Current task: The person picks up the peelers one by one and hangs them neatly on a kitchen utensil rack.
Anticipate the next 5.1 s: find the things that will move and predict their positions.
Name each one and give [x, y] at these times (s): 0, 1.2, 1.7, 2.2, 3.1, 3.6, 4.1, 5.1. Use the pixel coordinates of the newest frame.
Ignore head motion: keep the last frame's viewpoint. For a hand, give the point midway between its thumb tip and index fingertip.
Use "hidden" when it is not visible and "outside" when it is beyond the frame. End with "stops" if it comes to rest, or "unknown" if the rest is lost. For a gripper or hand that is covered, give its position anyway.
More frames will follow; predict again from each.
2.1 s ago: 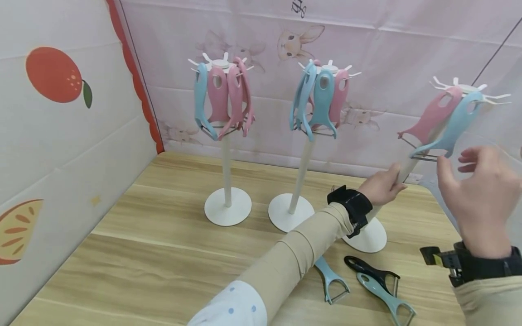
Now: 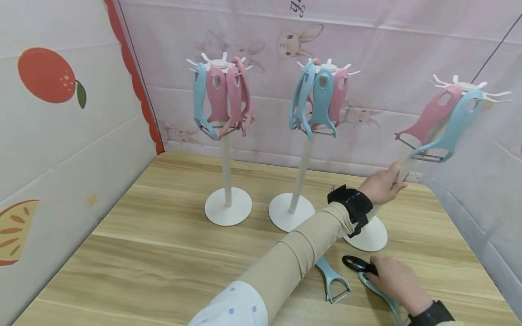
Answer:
black peeler: [363, 266] [416, 232] [485, 157] [477, 126] [471, 132] stops
pale teal peeler: [385, 297] [385, 297] [385, 297] [385, 297] [385, 297] [385, 297] [381, 289] [413, 247]
right hand: [366, 274] [409, 233] [476, 160] [473, 130] [405, 219] [376, 280] [376, 296] [407, 249]

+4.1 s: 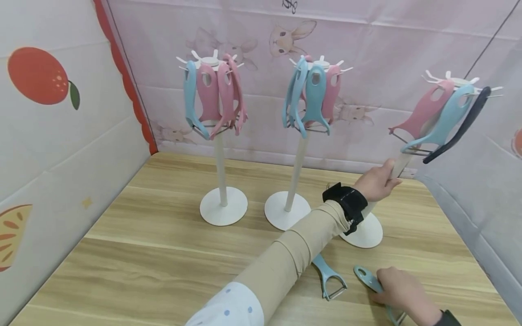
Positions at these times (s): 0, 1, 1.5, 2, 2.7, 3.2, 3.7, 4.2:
pale teal peeler: [377, 286] [407, 244] [484, 163] [488, 120] [473, 125] [468, 131] stops
right hand: [372, 293] [402, 245] [470, 162] [480, 117] [467, 124] [396, 217] [338, 271] [320, 276]

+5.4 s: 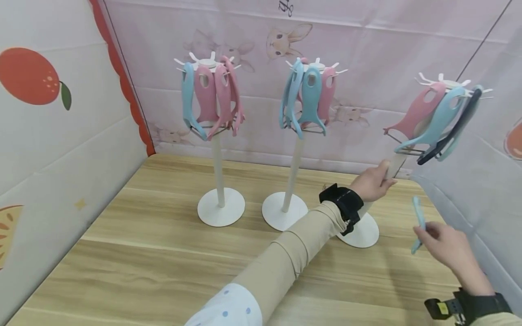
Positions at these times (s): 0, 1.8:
light blue peeler: [421, 225] [465, 86]
right hand: [413, 227] [442, 135]

